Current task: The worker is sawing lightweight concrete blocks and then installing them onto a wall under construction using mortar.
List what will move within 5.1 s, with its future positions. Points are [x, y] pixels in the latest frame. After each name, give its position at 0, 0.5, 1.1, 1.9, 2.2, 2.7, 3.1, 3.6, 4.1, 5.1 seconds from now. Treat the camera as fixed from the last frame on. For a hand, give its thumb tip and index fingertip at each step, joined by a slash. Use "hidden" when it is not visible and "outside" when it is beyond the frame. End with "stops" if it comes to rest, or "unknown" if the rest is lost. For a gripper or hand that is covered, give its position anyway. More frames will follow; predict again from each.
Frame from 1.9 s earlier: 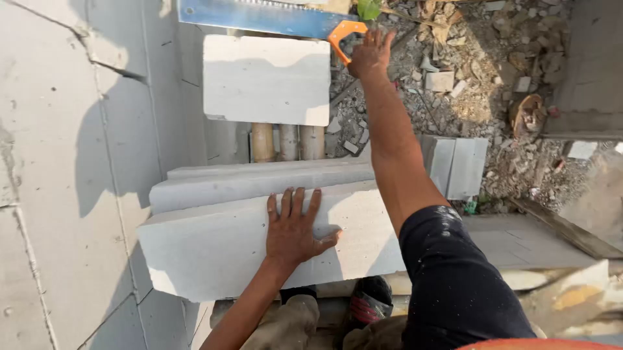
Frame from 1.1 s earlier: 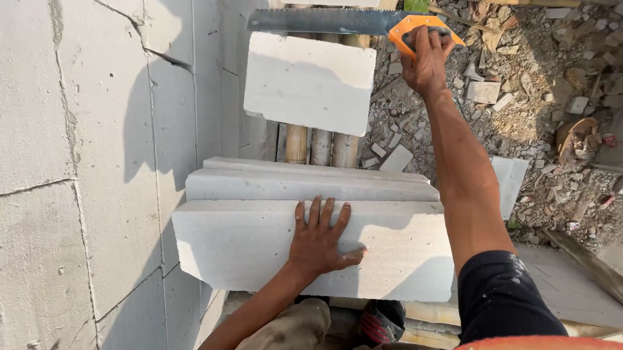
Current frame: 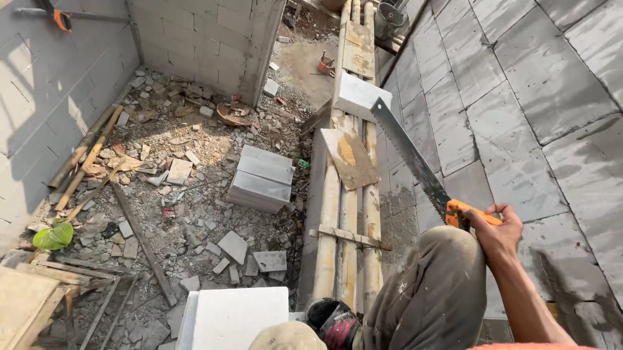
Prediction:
hand saw with orange handle: [428, 175] [474, 222] [425, 242] [440, 285] [439, 254] [427, 262] [417, 253] [444, 262] [427, 256] [403, 231]
squarish white concrete block: hidden hidden [61, 191] [346, 218] [363, 201] [336, 224] [323, 235] [354, 266] [336, 218] [313, 225]
right hand: [467, 210]/[484, 210] [501, 265]/[519, 271] [449, 339]/[453, 349] outside [452, 314]/[451, 323] [443, 313]/[442, 319] [433, 302]/[434, 306] [453, 309]/[452, 316] [439, 292]/[439, 300] [413, 266]/[413, 275]

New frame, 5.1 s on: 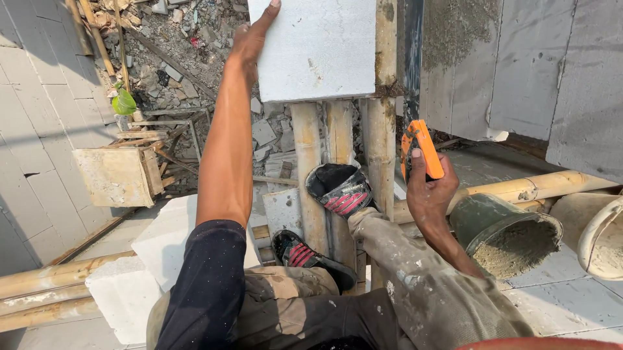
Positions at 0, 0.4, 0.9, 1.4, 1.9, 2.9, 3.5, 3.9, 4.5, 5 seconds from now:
hand saw with orange handle: [413, 83] [433, 75] [347, 45] [331, 35] [352, 56] [345, 20] outside [382, 8] outside outside
squarish white concrete block: [316, 47] [321, 31] outside outside outside outside outside outside outside outside
left hand: [281, 12]/[244, 22] [285, 8]/[250, 9] outside [289, 16]/[243, 14] [297, 45]/[261, 22] [322, 32]/outside [321, 0]/outside outside outside outside
right hand: [417, 155]/[419, 163] [430, 161]/[431, 168] [371, 127]/[377, 138] [364, 134]/[373, 118] [379, 139]/[386, 117] [369, 101]/[373, 85] [409, 110]/[415, 87] [405, 107]/[410, 85] [393, 109]/[399, 88] [388, 106]/[394, 84]

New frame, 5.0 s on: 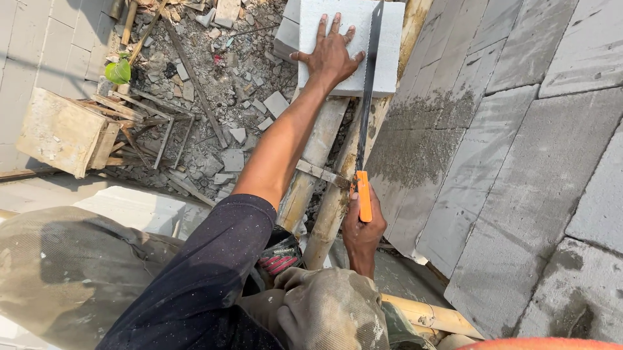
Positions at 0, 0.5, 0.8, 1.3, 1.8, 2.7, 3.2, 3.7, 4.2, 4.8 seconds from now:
hand saw with orange handle: [366, 112] [367, 114] [369, 118] [367, 111] [361, 91] [364, 55] [369, 30] [354, 157] [349, 153] [355, 141]
squarish white concrete block: [350, 47] [351, 53] [352, 58] [354, 61] [354, 66] [346, 38] [346, 42] [340, 50] [341, 48] [346, 44]
left hand: [363, 58]/[352, 35] [359, 77]/[355, 32] [357, 86]/[351, 37] [355, 84]/[350, 40] [355, 74]/[346, 51] [350, 76]/[354, 23] [349, 77]/[350, 22] stops
right hand: [356, 195]/[367, 182] [359, 194]/[369, 180] [360, 191]/[371, 177] [361, 178]/[368, 167] [357, 143]/[358, 141] [364, 142]/[365, 141] [371, 115]/[368, 106] [358, 212]/[354, 206] [351, 214]/[355, 203] [353, 199]/[355, 189]

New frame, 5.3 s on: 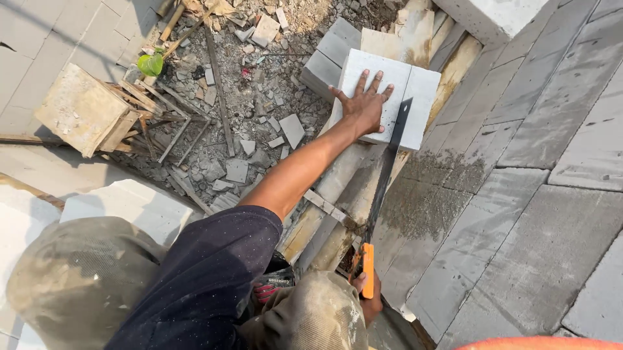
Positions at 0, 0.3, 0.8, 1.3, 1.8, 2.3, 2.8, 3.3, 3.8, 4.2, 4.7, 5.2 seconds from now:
hand saw with orange handle: [381, 192] [406, 98] [407, 96] [408, 91] [402, 104] [398, 94] [401, 100] [392, 117] [389, 136] [378, 173] [374, 183] [387, 178]
left hand: [379, 135]/[389, 90] [380, 133]/[390, 87] [379, 131]/[389, 87] [380, 132]/[389, 86] [379, 131]/[387, 86] [377, 129]/[385, 82] [379, 130]/[388, 84] [377, 128]/[386, 82] [379, 129]/[388, 83] [378, 128]/[388, 82] [378, 129]/[389, 83] [382, 119]/[391, 77]
right hand: [373, 246]/[373, 239] [395, 171]/[384, 175] [399, 149]/[385, 159] [401, 139]/[389, 150] [390, 162]/[381, 167] [383, 166]/[376, 171] [383, 176]/[379, 175] [379, 182]/[373, 186] [374, 204]/[372, 201] [362, 244]/[366, 235] [360, 256]/[366, 246] [378, 250]/[380, 241]

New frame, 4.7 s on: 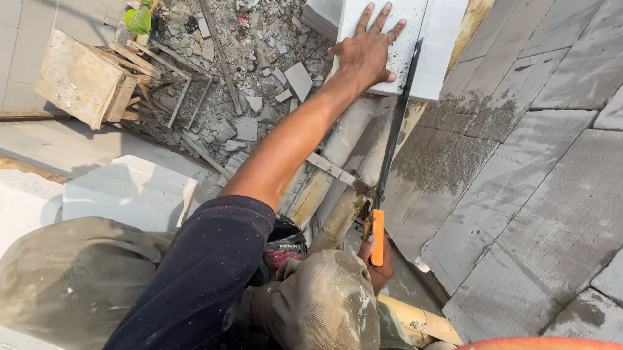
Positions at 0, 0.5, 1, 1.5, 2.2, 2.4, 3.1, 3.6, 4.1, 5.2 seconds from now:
hand saw with orange handle: [391, 148] [406, 142] [404, 135] [405, 133] [410, 66] [414, 74] [408, 142] [414, 132] [409, 142] [404, 92]
squarish white concrete block: [399, 44] [395, 43] [397, 42] [400, 42] [397, 35] [401, 23] [398, 45] [407, 28] [398, 38] [398, 36]
left hand: [395, 82]/[406, 20] [399, 68]/[408, 12] [399, 70]/[406, 12] [390, 68]/[403, 11] [388, 66]/[402, 13] [395, 68]/[407, 3] [397, 82]/[404, 19] [402, 82]/[411, 17] [398, 87]/[402, 26] [397, 78]/[403, 19]
right hand: [378, 229]/[385, 218] [398, 223]/[400, 211] [398, 216]/[401, 203] [399, 214]/[400, 203] [406, 144]/[401, 143] [406, 160]/[404, 156] [398, 200]/[397, 191] [400, 205]/[403, 197] [401, 214]/[402, 203] [403, 159]/[397, 164]

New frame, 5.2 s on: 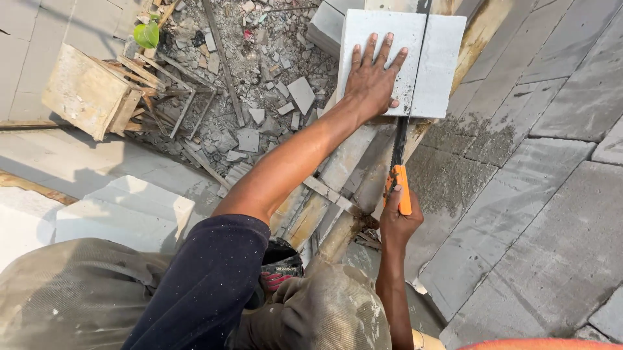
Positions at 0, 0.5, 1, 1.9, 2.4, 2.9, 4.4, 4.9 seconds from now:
hand saw with orange handle: [403, 122] [407, 121] [413, 120] [452, 209] [264, 248] hidden outside hidden
squarish white concrete block: [399, 64] [397, 71] [396, 81] [370, 69] [378, 61] stops
narrow white concrete block piece: hidden hidden hidden [441, 98] [441, 98] [453, 44] hidden hidden
left hand: [396, 106]/[405, 49] [396, 101]/[404, 46] [398, 95]/[386, 78] [389, 88]/[342, 43] [296, 144]/[278, 130] unknown
right hand: [399, 188]/[393, 191] [402, 170]/[396, 175] [415, 120]/[407, 134] [408, 270]/[410, 257] [351, 225]/[326, 242] [458, 34]/[475, 36] outside unknown

